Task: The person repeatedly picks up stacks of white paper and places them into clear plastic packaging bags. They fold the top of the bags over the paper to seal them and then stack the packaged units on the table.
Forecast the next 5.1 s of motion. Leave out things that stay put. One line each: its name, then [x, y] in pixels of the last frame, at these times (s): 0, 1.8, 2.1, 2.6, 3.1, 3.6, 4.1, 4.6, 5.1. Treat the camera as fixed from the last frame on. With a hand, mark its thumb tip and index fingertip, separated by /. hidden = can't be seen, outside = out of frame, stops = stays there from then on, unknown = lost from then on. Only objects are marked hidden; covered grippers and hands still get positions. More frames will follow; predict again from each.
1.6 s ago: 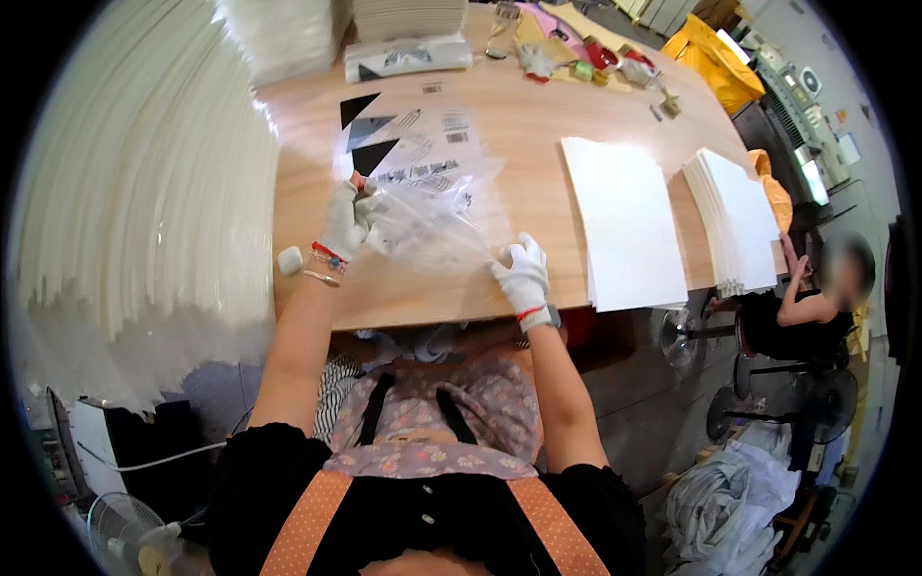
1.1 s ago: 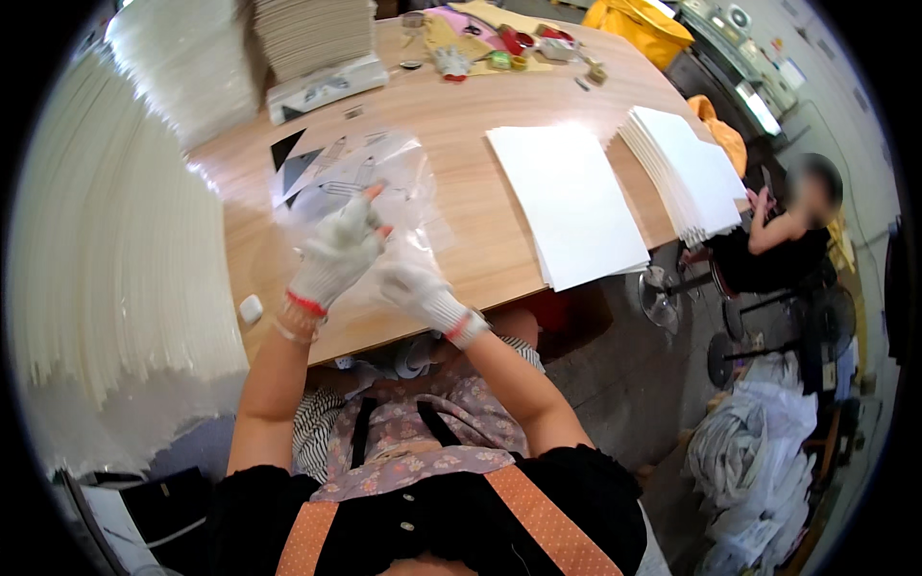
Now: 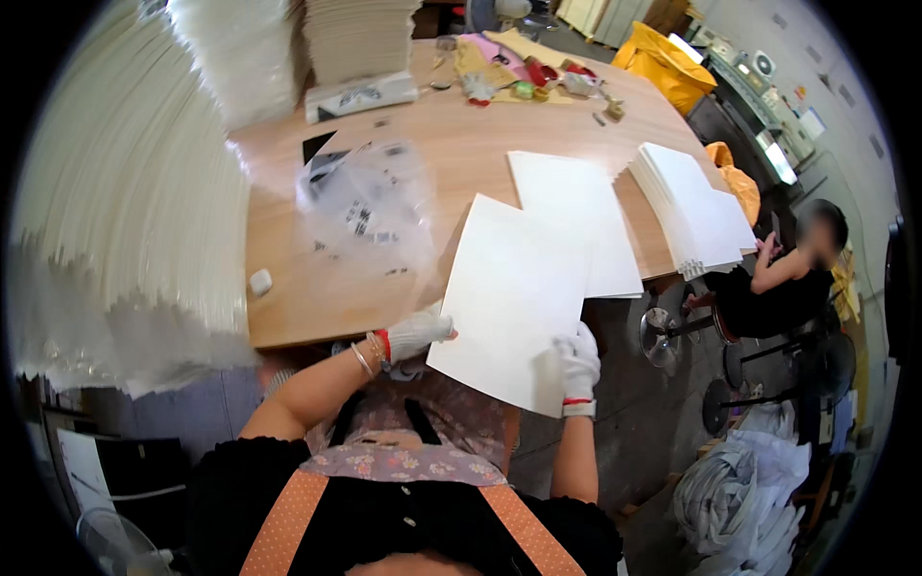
clear printed plastic bag: [370, 216] [398, 282] [392, 328] [400, 274] [124, 20] hidden hidden hidden hidden
stack of white paper: [511, 300] [389, 319] [378, 324] [394, 277] [165, 0] hidden hidden hidden hidden
clear printed plastic bag: [330, 181] [330, 181] [330, 181] [330, 181] [330, 181] [330, 181] [330, 181] [361, 211] [376, 201]
left hand: [457, 334]/[465, 320] [326, 343]/[324, 337] [332, 420]/[325, 411] [339, 321]/[342, 323] unknown
right hand: [550, 339]/[539, 334] [459, 349]/[477, 311] [463, 407]/[471, 371] [475, 337]/[476, 319] outside unknown

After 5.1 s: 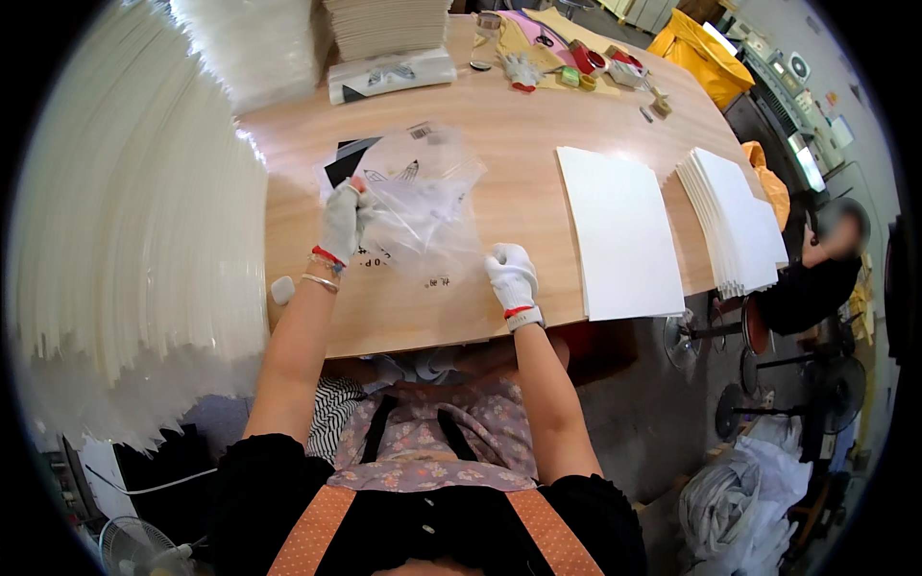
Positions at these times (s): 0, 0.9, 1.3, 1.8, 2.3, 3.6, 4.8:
clear printed plastic bag: [418, 204] [421, 219] [421, 219] [421, 219] [432, 219] [446, 344] hidden
stack of white paper: [621, 230] [620, 235] [623, 233] [550, 326] [630, 278] [431, 349] hidden
left hand: [361, 179]/[365, 192] [400, 250]/[393, 213] [535, 341]/[539, 338] [503, 372]/[499, 339] [453, 197]/[456, 180] [368, 461]/[367, 452] unknown
right hand: [483, 260]/[494, 258] [586, 322]/[607, 289] [609, 292]/[607, 290] [559, 369]/[549, 357] [591, 371]/[598, 358] [514, 446]/[517, 411] unknown

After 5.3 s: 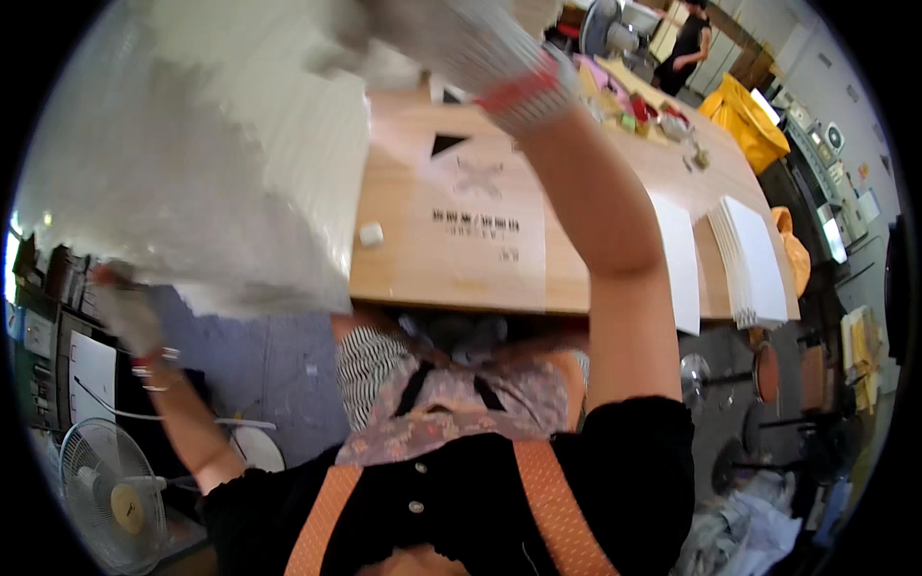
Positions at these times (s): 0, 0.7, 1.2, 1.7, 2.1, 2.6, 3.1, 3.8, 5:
clear printed plastic bag: [477, 213] [503, 207] [498, 208] [499, 200] [520, 194] [515, 208] [515, 208] [515, 208] [528, 229]
stack of white paper: [677, 262] [677, 262] [677, 262] [677, 262] [677, 262] [679, 260] [676, 269] [630, 314] [514, 302]
left hand: [110, 268]/[116, 258] [488, 274]/[481, 273] [488, 273]/[480, 276] [491, 223]/[494, 235] [529, 179]/[533, 168] [488, 212]/[485, 183] [585, 308]/[587, 316] [570, 325]/[578, 295] [462, 266]/[463, 254]
right hand: outside [534, 358]/[525, 356] [493, 288]/[481, 290] [541, 265]/[546, 271] [514, 251]/[520, 233] [623, 310]/[641, 297] [634, 319]/[635, 318] [602, 347]/[602, 334] [583, 302]/[591, 286]

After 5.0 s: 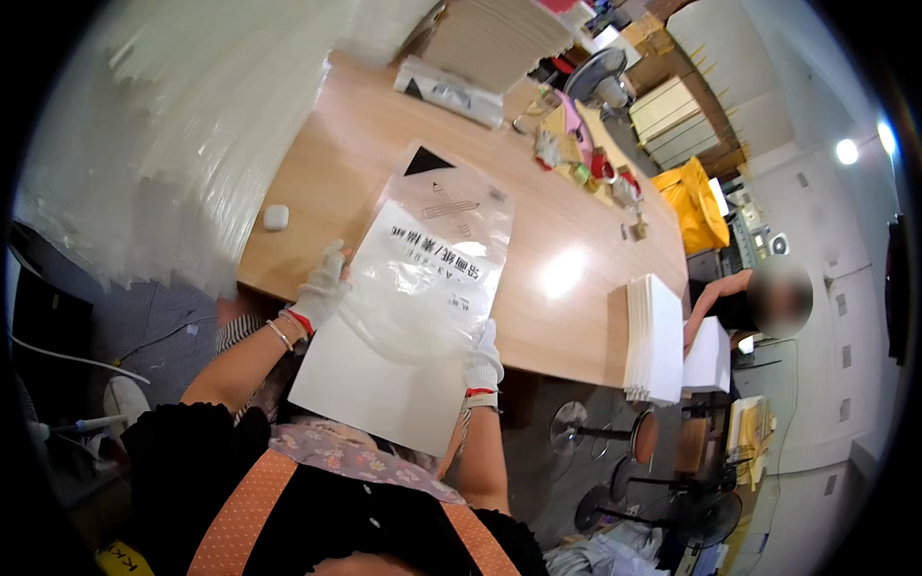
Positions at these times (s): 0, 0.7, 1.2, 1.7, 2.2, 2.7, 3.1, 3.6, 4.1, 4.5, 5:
clear printed plastic bag: [429, 256] [405, 304] [479, 148] hidden hidden hidden hidden hidden hidden hidden hidden
stack of white paper: [396, 328] [407, 296] [478, 147] hidden hidden hidden hidden hidden hidden hidden hidden
bundle of printed plastic bags: [449, 91] [449, 91] [449, 91] [449, 91] [449, 91] [449, 91] [468, 100] [464, 153] [432, 291] [426, 296] [421, 293]
left hand: [351, 278]/[354, 266] [289, 377]/[293, 378] [455, 405]/[458, 408] unknown
right hand: [468, 340]/[480, 325] [440, 429]/[447, 406] [454, 303]/[441, 274] unknown

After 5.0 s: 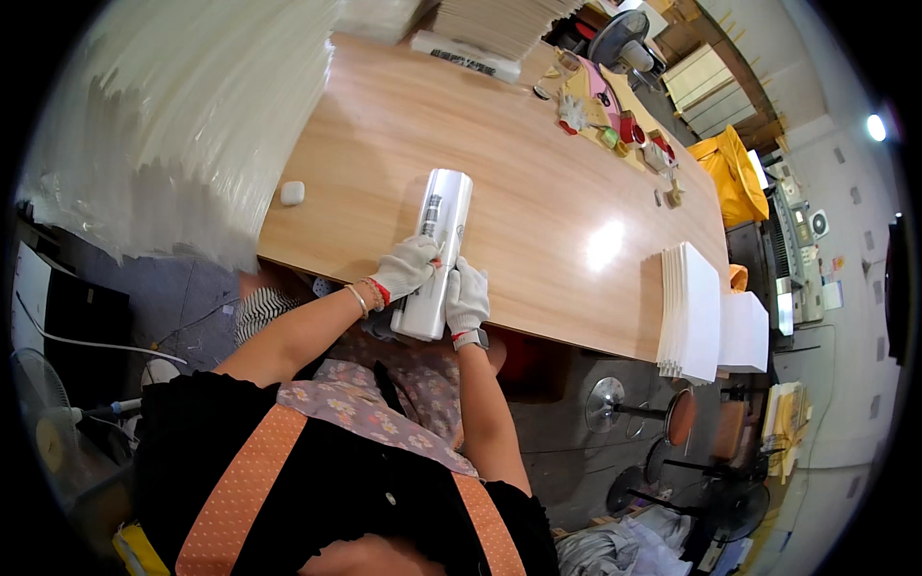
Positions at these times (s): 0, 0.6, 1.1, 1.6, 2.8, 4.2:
left hand: [436, 264]/[435, 262] [418, 261]/[419, 260] [415, 275]/[408, 270] [420, 291]/[415, 288] [234, 341]/[234, 335] [384, 306]/[372, 264]
right hand: [455, 274]/[462, 260] [429, 269]/[459, 248] [431, 267]/[456, 247] [436, 261]/[459, 243] [474, 292]/[492, 270] [407, 272]/[416, 267]

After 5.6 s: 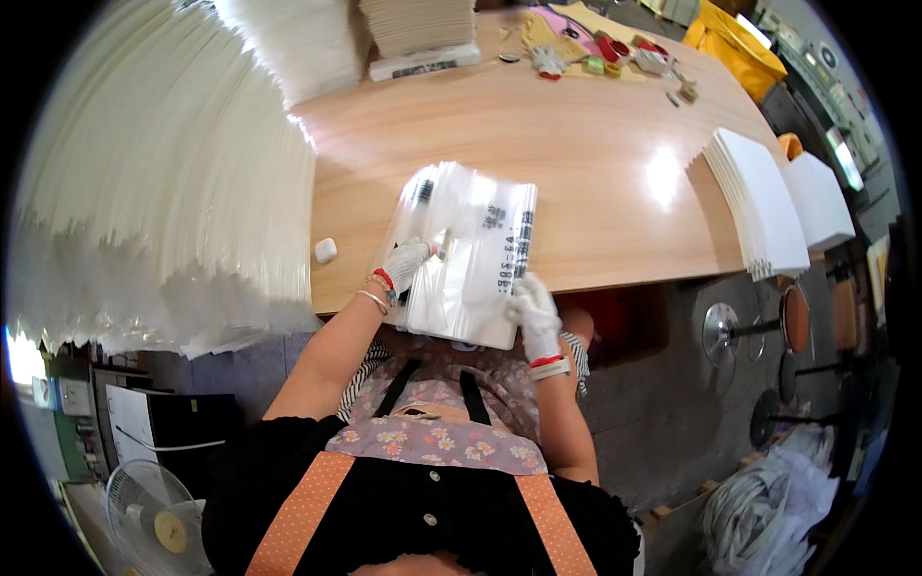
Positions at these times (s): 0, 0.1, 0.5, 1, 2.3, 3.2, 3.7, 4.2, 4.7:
bundle of printed plastic bags: [461, 256] [469, 249] [420, 239] [419, 72] [415, 204] [431, 200] [444, 202] stops
left hand: [433, 247]/[436, 251] [444, 234]/[448, 239] [518, 157]/[509, 170] outside [445, 276]/[445, 266] [424, 254]/[413, 229] [357, 346]/[357, 334] [353, 376]/[353, 365] [428, 317]/[434, 309]
right hand: [519, 291]/[521, 276] [564, 271]/[578, 256] [584, 252]/[586, 258] [578, 248]/[573, 250] [591, 272]/[591, 264] [594, 370]/[595, 361] [570, 452]/[574, 443] [566, 403]/[562, 397] [556, 441]/[557, 440]

